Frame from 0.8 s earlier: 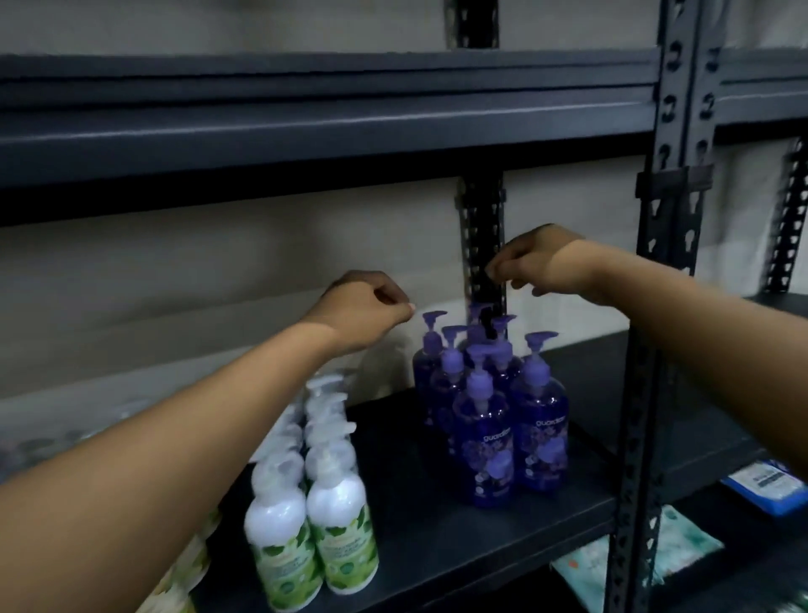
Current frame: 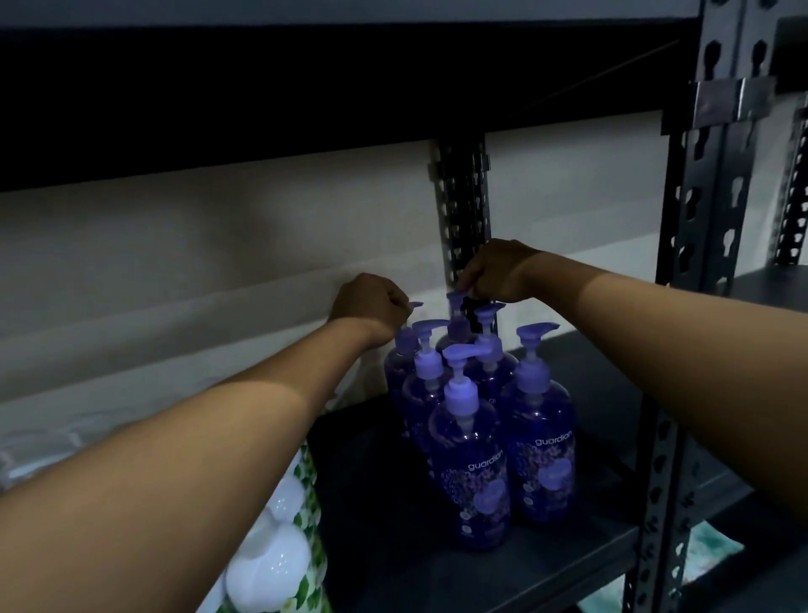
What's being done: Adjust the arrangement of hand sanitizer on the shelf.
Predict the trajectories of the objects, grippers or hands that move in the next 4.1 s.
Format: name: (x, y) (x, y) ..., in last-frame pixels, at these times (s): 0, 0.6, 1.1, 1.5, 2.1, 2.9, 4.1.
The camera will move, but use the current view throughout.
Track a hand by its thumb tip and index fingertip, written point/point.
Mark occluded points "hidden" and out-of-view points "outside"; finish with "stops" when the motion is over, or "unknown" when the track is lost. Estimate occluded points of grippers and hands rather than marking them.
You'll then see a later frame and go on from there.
purple pump bottle: (540, 445) (540, 445) (540, 445) (540, 445) (544, 449) (549, 454) (554, 460)
left hand: (405, 308)/(407, 312) (439, 323)/(429, 328) (442, 331)/(427, 336) (435, 299)/(419, 328) (484, 350)/(467, 348) (484, 349)/(464, 354) (470, 353)/(446, 342)
right hand: (473, 291)/(456, 288) (481, 311)/(484, 312) (480, 312)/(483, 311) (484, 258)/(500, 273) (528, 333)/(534, 330) (486, 306)/(491, 303) (497, 324)/(513, 323)

